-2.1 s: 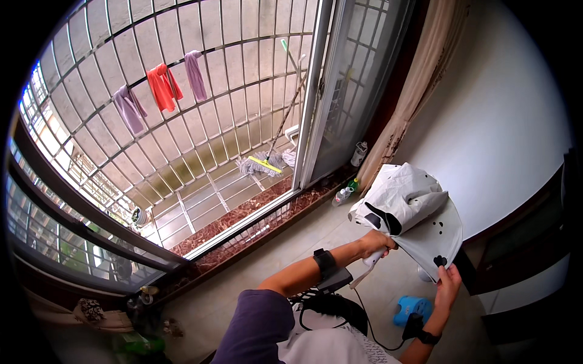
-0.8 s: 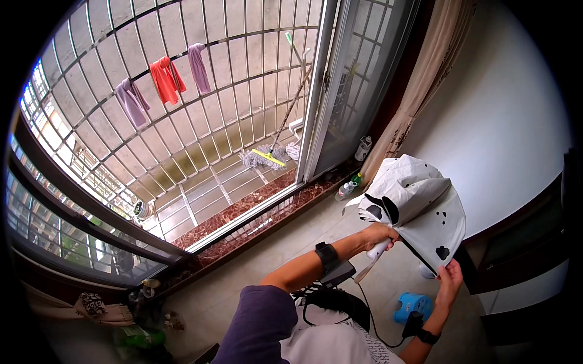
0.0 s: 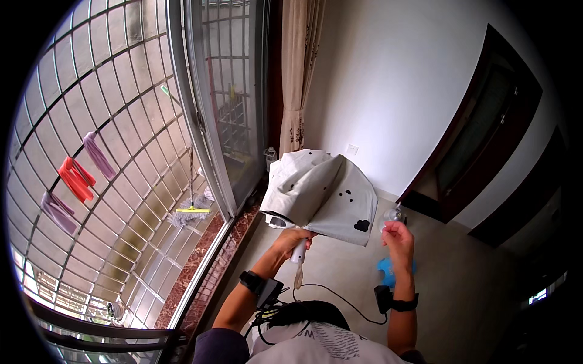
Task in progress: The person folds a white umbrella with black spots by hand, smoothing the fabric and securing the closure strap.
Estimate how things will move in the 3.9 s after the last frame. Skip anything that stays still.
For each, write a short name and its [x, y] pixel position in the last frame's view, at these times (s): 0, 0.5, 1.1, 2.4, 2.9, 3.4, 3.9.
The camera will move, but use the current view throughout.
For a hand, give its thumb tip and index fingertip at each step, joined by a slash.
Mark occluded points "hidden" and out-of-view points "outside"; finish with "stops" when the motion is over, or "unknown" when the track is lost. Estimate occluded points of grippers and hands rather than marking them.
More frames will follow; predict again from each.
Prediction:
white umbrella with black spots: [312, 196] [307, 192] [304, 193] [309, 190] [318, 191] [323, 194] [324, 219]
left hand: [313, 234]/[313, 236] [323, 229]/[326, 233] [330, 226]/[329, 229] [328, 225]/[328, 230] [314, 229]/[316, 232] [302, 230]/[304, 219] [294, 250]/[299, 238]
right hand: [383, 233]/[384, 226] [328, 236]/[329, 235] [332, 199]/[338, 181] [326, 213]/[329, 193] [334, 257]/[334, 246] [369, 216]/[373, 202] [360, 270]/[360, 260]

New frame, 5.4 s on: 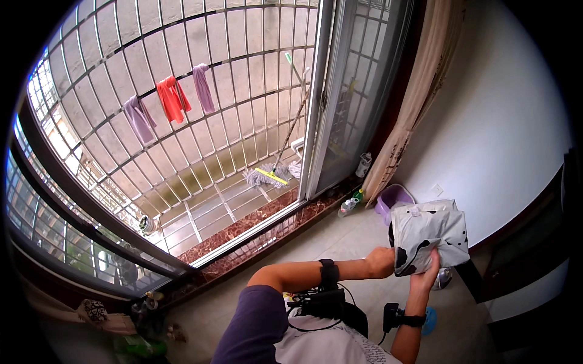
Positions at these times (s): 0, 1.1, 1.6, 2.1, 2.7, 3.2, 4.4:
white umbrella with black spots: [426, 235] [411, 229] [419, 234] [418, 237] [412, 216] [430, 233] [415, 234]
left hand: [395, 269]/[398, 261] [385, 270]/[379, 272] [380, 271]/[377, 269] [377, 269]/[372, 269] [384, 260]/[382, 261] [398, 286]/[407, 273] [387, 273]/[385, 275]
right hand: [436, 250]/[431, 242] [454, 260]/[459, 250] [452, 273]/[456, 274] [443, 292]/[448, 285] [458, 281]/[462, 276] [438, 260]/[432, 248] [446, 277]/[453, 263]

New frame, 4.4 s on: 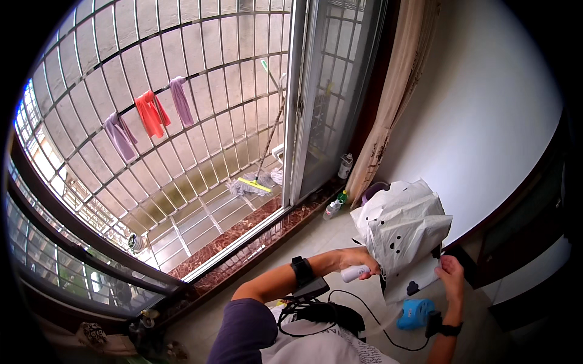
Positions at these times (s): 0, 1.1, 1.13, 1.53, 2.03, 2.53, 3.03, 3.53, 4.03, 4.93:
white umbrella with black spots: [401, 231] [385, 221] [386, 220] [393, 225] [392, 229] [389, 223] [389, 229] [385, 217] [394, 234] [392, 218]
left hand: [376, 272]/[374, 274] [357, 258]/[355, 260] [356, 258]/[354, 260] [361, 267]/[361, 264] [354, 254]/[353, 254] [360, 261]/[357, 257] [359, 259]/[354, 256] [362, 256]/[361, 251] [359, 269]/[358, 260] [370, 255]/[369, 257]
right hand: [437, 270]/[442, 256] [447, 267]/[452, 262] [448, 265]/[452, 257] [435, 249]/[433, 249] [430, 274]/[428, 268] [451, 260]/[452, 253] [421, 277]/[422, 274] [446, 269]/[451, 260] [442, 262]/[437, 255] [421, 262]/[428, 252]

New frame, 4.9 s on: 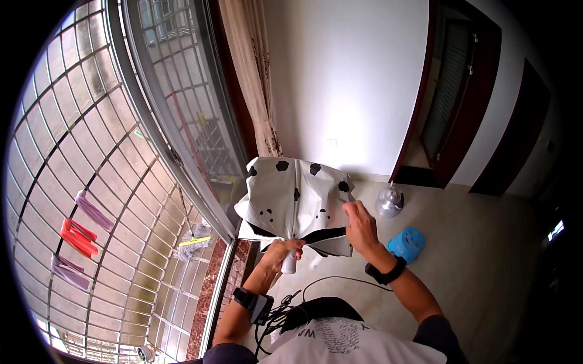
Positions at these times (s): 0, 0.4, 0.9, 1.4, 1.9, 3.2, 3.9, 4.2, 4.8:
white umbrella with black spots: [295, 202] [294, 200] [300, 201] [327, 205] [317, 213] [294, 196] [329, 207] [331, 210] [295, 196]
left hand: [301, 244]/[303, 245] [300, 241]/[296, 245] [310, 241]/[308, 228] [327, 261]/[330, 248] [310, 258]/[309, 261] [300, 236]/[301, 238] [322, 250]/[322, 233] [324, 264]/[328, 250] [298, 235]/[293, 232]
right hand: [349, 219]/[348, 208] [365, 234]/[360, 227] [334, 219]/[333, 203] [353, 211]/[342, 203] [371, 214]/[373, 200] [369, 230]/[367, 223] [351, 216]/[341, 207] [356, 219]/[345, 211] [380, 207]/[377, 197]

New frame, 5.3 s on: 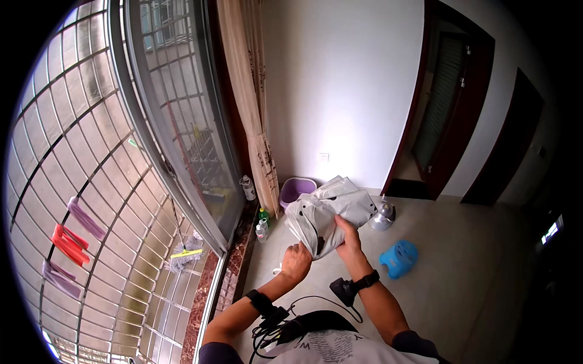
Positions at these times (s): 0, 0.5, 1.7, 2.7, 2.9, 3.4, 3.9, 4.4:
white umbrella with black spots: [326, 215] [338, 217] [339, 219] [351, 229] [345, 230] [317, 219] [311, 208] [315, 206]
left hand: [306, 258]/[305, 251] [334, 278]/[338, 275] [331, 271]/[336, 259] [324, 262]/[332, 244] [320, 261]/[321, 251] [308, 253]/[307, 249] [299, 244]/[299, 240] [299, 243]/[296, 234]
right hand: [338, 217]/[336, 211] [361, 219]/[351, 213] [358, 214]/[369, 203] [364, 220]/[359, 215] [364, 220]/[378, 220] [330, 230]/[335, 218] [349, 234]/[349, 232] [340, 239]/[345, 219]

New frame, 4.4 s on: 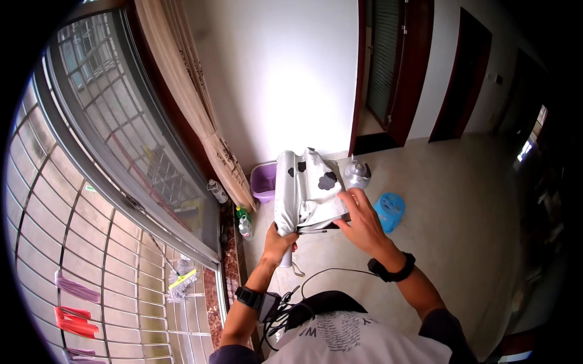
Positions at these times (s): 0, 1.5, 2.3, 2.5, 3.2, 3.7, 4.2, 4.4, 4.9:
white umbrella with black spots: [302, 193] [335, 212] [345, 212] [321, 201] [332, 207] [339, 233] [335, 225] [328, 213] [342, 214]
left hand: [297, 235]/[291, 227] [313, 253]/[312, 236] [312, 257]/[313, 247] [301, 251]/[304, 253] [302, 257]/[307, 258] [343, 276]/[329, 257] [313, 242]/[329, 255] [306, 236]/[331, 245] [338, 243]/[355, 251]
right hand: [341, 220]/[342, 198] [409, 191]/[401, 178] [379, 188]/[375, 184] [399, 175]/[392, 169] [385, 198]/[377, 204] [329, 206]/[331, 211] [381, 191]/[377, 179] [382, 221]/[377, 216] [356, 200]/[345, 198]

